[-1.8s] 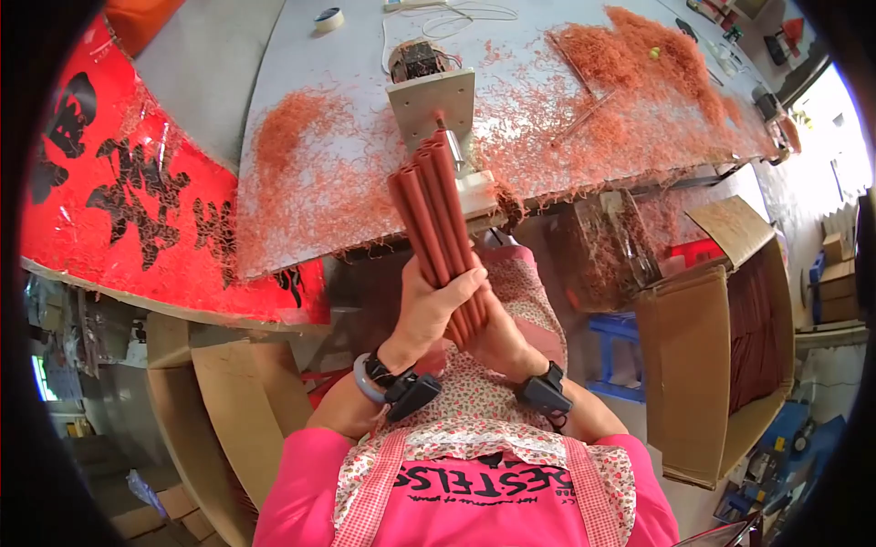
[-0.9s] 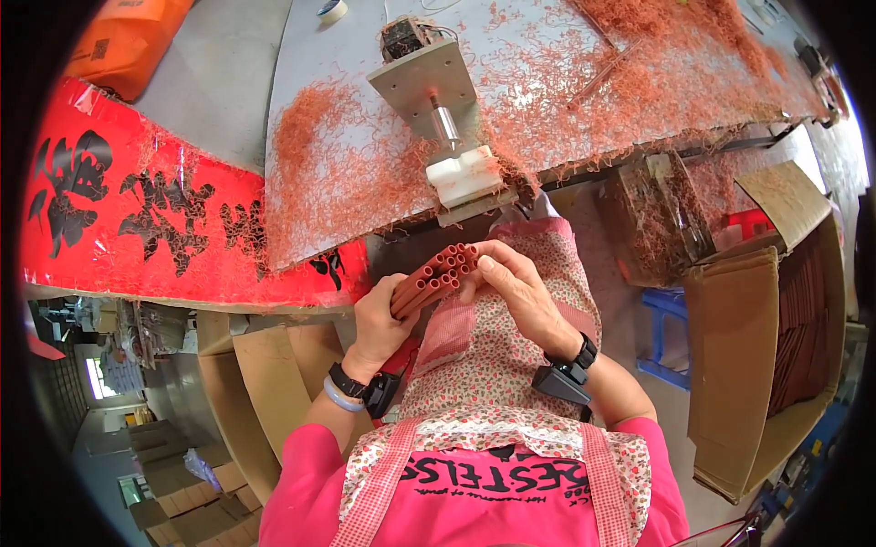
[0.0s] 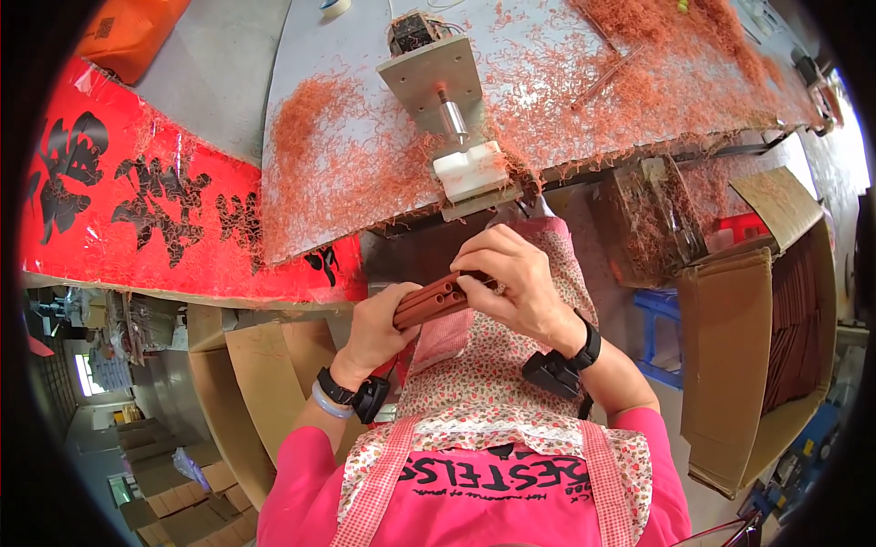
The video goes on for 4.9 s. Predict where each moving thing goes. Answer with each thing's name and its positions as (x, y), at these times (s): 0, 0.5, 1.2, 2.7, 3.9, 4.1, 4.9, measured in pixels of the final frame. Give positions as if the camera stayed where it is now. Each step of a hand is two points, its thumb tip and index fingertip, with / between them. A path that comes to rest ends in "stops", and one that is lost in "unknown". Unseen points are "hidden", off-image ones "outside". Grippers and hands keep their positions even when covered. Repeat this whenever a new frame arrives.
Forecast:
bundle of red paper tubes: (433, 299) (459, 299) (404, 262) (403, 268) (343, 222) (340, 222) (206, 454)
left hand: (422, 321)/(419, 287) (451, 330)/(445, 294) (427, 279)/(422, 261) (405, 286)/(392, 263) (317, 191)/(325, 189) (316, 191)/(322, 189) (209, 454)/(206, 439)
right hand: (465, 273)/(462, 257) (535, 224)/(509, 225) (477, 222)/(461, 236) (493, 223)/(452, 226) (507, 275)/(486, 284) (495, 278)/(477, 285) (398, 374)/(396, 372)

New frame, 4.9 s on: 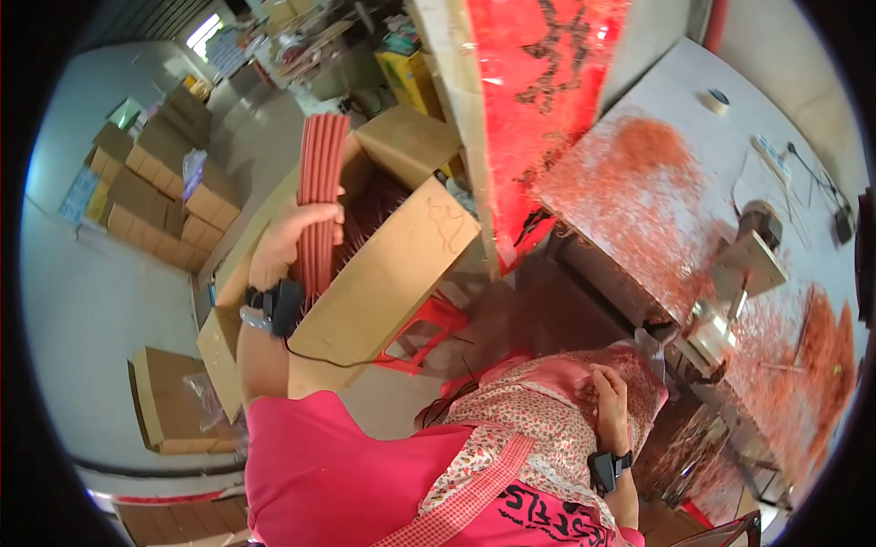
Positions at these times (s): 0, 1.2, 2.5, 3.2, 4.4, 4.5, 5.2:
bundle of red paper tubes: hidden hidden hidden hidden outside outside (755, 413)
left hand: (330, 209)/(340, 190) (389, 170)/(384, 174) (761, 351)/(760, 341) (728, 360)/(725, 346) (687, 361)/(688, 357) (691, 363)/(692, 360) (769, 420)/(767, 408)
right hand: (599, 372)/(590, 367) (578, 334)/(571, 331) outside (702, 533)/(697, 531) outside outside (729, 439)/(723, 417)

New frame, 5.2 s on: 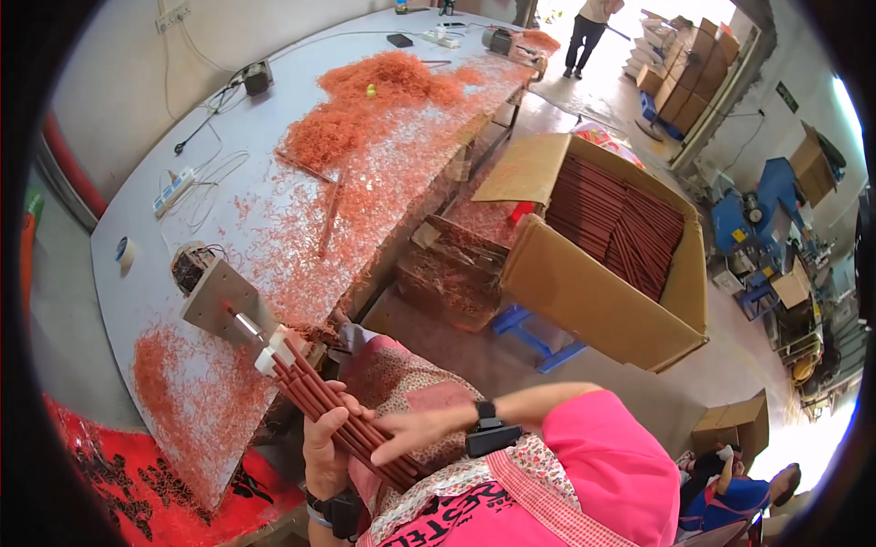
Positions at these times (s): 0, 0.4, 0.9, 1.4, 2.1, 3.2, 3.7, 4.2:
bundle of red paper tubes: (342, 417) (390, 432) (382, 417) (326, 421) (285, 452) (280, 435) (289, 451) (259, 428)
bunch of red paper tubes: hidden hidden hidden hidden (282, 409) (297, 414) (298, 418) (285, 425)
left hand: (341, 413)/(339, 383) (385, 413)/(397, 388) (377, 397)/(379, 374) (310, 402)/(297, 388) (279, 446)/(282, 420) (282, 423)/(277, 411) (295, 446)/(293, 429) (276, 422)/(273, 413)
right hand: (373, 462)/(356, 451) (338, 403)/(326, 387) (312, 369)/(305, 349) (345, 419)/(333, 407) (280, 410)/(278, 418) (303, 432)/(298, 422) (296, 429)/(292, 423) (299, 447)/(290, 432)

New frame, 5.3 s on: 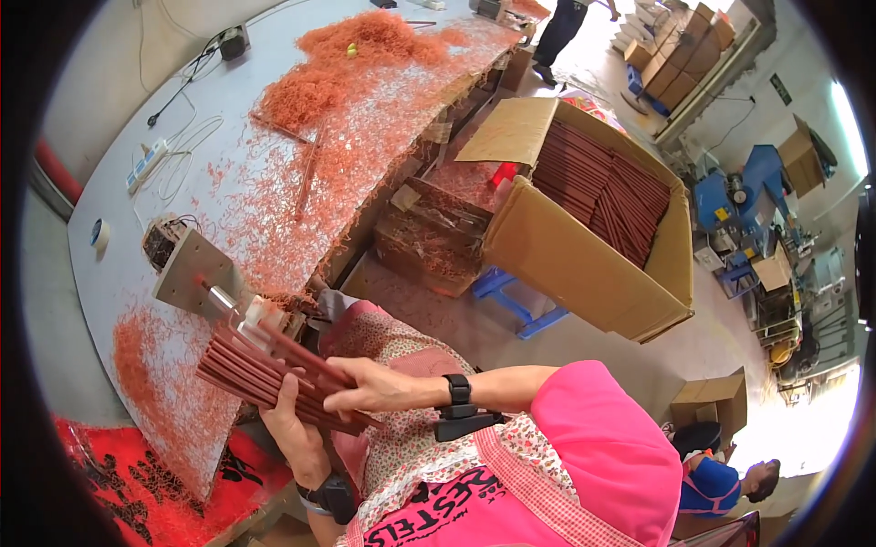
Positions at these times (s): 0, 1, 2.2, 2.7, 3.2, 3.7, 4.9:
bundle of red paper tubes: (274, 386) (303, 411) (274, 441) (268, 437) (258, 405) (259, 400) (294, 406)
bunch of red paper tubes: (315, 369) (302, 349) (286, 390) (297, 386) (290, 390) (290, 379) (288, 348)
left hand: (288, 380)/(278, 364) (322, 406)/(314, 389) (284, 437)/(283, 422) (281, 435)/(282, 422) (270, 402)/(274, 389) (265, 390)/(269, 379) (308, 394)/(305, 380)
right hand: (331, 395)/(316, 377) (323, 392)/(306, 373) (301, 430)/(289, 403) (312, 425)/(306, 412) (303, 428)/(297, 413) (307, 421)/(303, 409) (321, 395)/(308, 381)

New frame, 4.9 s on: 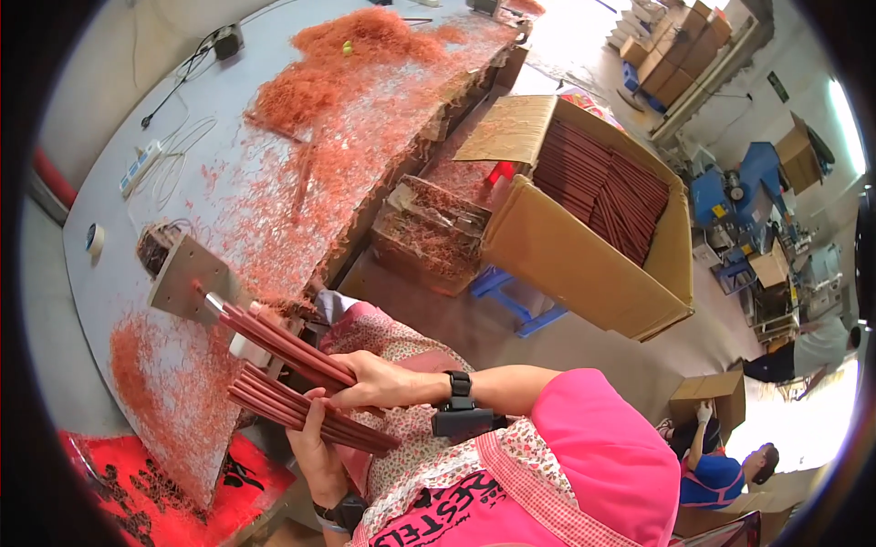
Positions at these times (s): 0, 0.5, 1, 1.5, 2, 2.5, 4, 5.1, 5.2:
bundle of red paper tubes: (304, 413) (274, 414) (274, 401) (270, 402) (280, 417) (269, 404) (266, 406) (277, 410) (286, 420)
bunch of red paper tubes: (298, 353) (321, 385) (302, 380) (300, 379) (312, 400) (300, 387) (294, 392) (311, 394) (318, 404)
left hand: (319, 400)/(315, 385) (282, 406)/(285, 390) (278, 386)/(282, 377) (273, 382)/(279, 378) (284, 401)/(291, 389) (280, 394)/(285, 385) (267, 388)/(276, 382) (277, 390)/(287, 389) (286, 402)/(296, 400)
right hand: (335, 402)/(320, 387) (335, 444)/(323, 416) (324, 426)/(310, 403) (326, 427)/(312, 404) (332, 448)/(321, 427) (319, 433)/(310, 413) (322, 447)/(311, 421) (337, 449)/(318, 412) (340, 452)/(323, 416)

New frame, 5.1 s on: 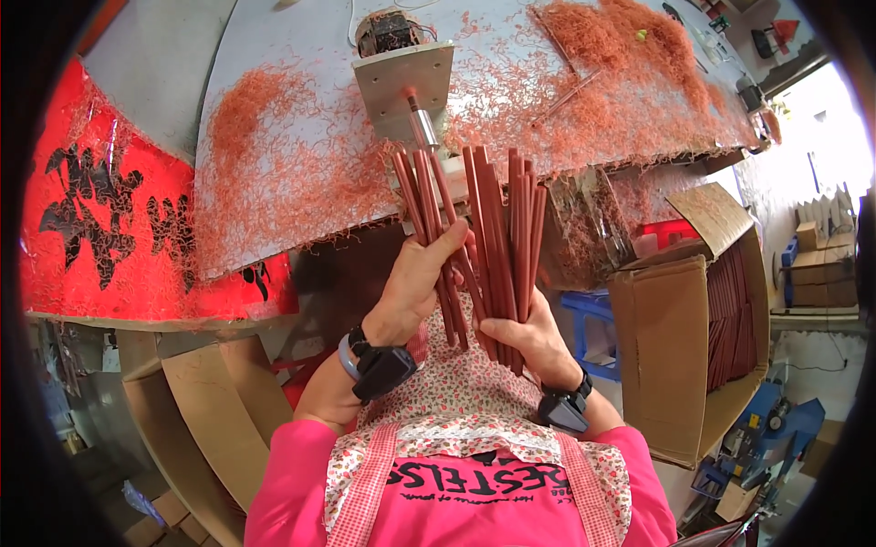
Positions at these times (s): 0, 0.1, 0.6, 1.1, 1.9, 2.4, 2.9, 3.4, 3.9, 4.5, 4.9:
bundle of red paper tubes: (433, 243) (434, 261) (422, 240) (439, 248) (453, 259) (436, 238) (481, 209) (497, 213) (456, 247) (471, 256) (470, 252)
bunch of red paper tubes: (505, 257) (501, 271) (492, 262) (510, 270) (489, 272) (506, 254) (541, 233) (537, 254) (538, 271) (516, 275) (526, 270)
left hand: (460, 225)/(466, 232) (460, 244)/(466, 250) (451, 218)/(468, 226) (466, 234)/(478, 242) (474, 239)/(491, 242) (460, 221)/(472, 235) (502, 213)/(506, 219) (529, 231)/(527, 228) (483, 239)/(496, 258) (465, 232)/(489, 247) (466, 225)/(488, 238)
right hand: (485, 331)/(485, 279) (484, 336)/(485, 286) (467, 332)/(474, 283) (500, 349)/(490, 311) (473, 349)/(487, 286) (488, 325)/(489, 284) (539, 322)/(529, 269) (536, 343)/(530, 281) (520, 349)/(510, 323) (491, 349)/(498, 300) (502, 342)/(500, 293)

